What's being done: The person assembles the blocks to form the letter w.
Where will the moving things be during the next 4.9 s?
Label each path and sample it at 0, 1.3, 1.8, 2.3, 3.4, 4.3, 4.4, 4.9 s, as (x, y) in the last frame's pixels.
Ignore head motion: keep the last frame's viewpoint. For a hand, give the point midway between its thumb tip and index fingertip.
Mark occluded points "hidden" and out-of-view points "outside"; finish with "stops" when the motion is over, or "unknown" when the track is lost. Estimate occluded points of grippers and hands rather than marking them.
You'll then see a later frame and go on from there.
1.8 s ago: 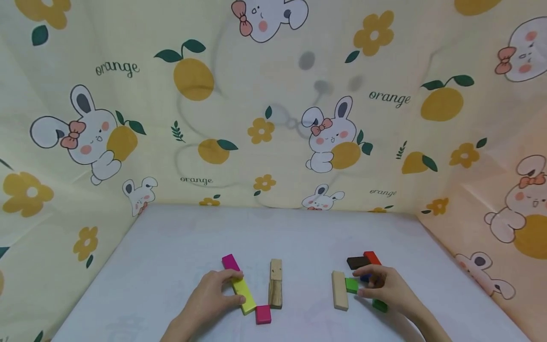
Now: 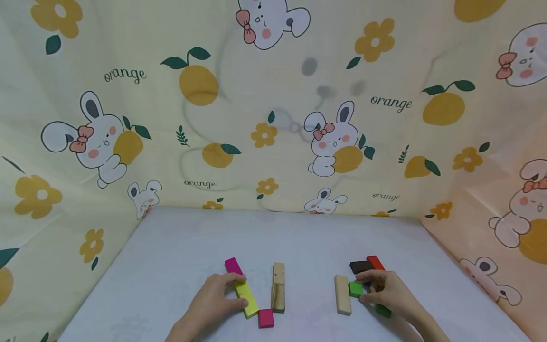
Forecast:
light green square block: (356, 289) (353, 281) (314, 263) (293, 256) (288, 258) stops
right hand: (361, 288) (360, 278) (322, 262) (299, 254) (294, 257) (295, 258) (295, 258) (318, 247)

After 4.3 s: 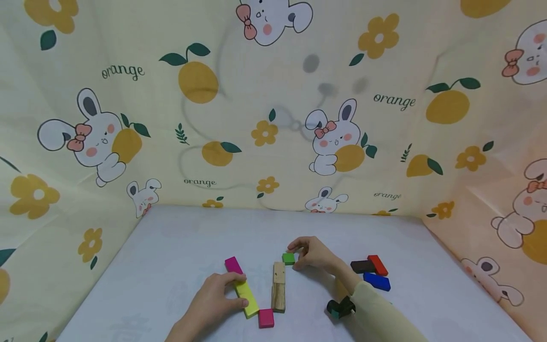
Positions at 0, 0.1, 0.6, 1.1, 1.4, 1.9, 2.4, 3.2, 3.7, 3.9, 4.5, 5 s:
right hand: (295, 257) (296, 257) (319, 247) (370, 261) (388, 269) (387, 274) (385, 281) (378, 282) (380, 281) (383, 280) (383, 278) (381, 272)

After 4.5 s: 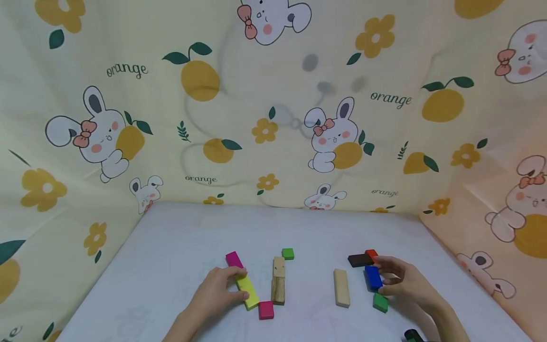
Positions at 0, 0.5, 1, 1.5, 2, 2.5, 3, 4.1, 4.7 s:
blue rectangular block: (373, 277) (371, 272) (363, 270) (350, 272) (339, 278) (329, 279) (310, 270) (303, 267) (304, 266)
right hand: (380, 272) (378, 266) (370, 265) (357, 268) (347, 275) (336, 276) (317, 267) (309, 264) (310, 264)

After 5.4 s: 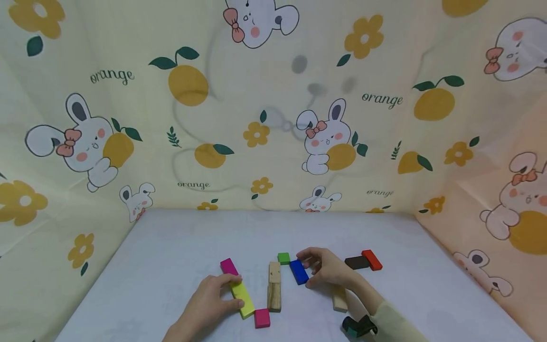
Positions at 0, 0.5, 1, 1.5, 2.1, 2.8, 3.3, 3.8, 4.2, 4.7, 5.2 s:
right hand: (305, 268) (306, 269) (315, 264) (345, 253) (377, 248) (377, 257) stops

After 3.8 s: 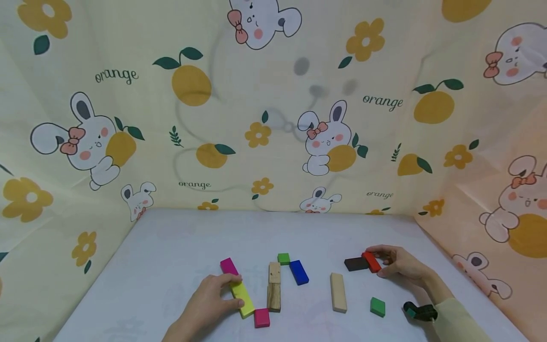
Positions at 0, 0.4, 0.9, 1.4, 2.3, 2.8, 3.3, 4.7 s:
red rectangular block: (372, 262) (372, 262) (372, 262) (372, 261) (374, 262) (379, 261) (378, 266) (314, 297)
right hand: (375, 260) (376, 260) (376, 260) (376, 260) (379, 259) (385, 259) (384, 263) (320, 296)

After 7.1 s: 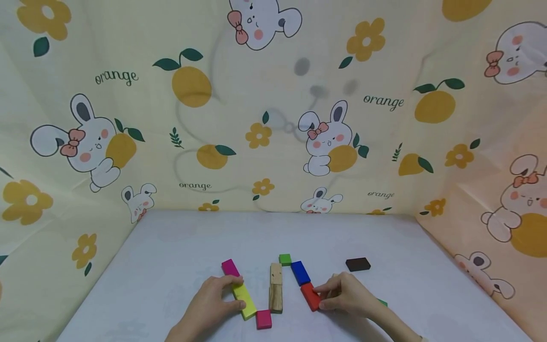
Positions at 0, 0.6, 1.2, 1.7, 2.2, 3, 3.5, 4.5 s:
darker green square block: (384, 303) (384, 303) (384, 303) (384, 303) (381, 308) (381, 310) (379, 306) (329, 313)
right hand: (321, 299) (320, 297) (345, 283) (386, 297) (384, 304) (385, 308) (384, 302) (335, 308)

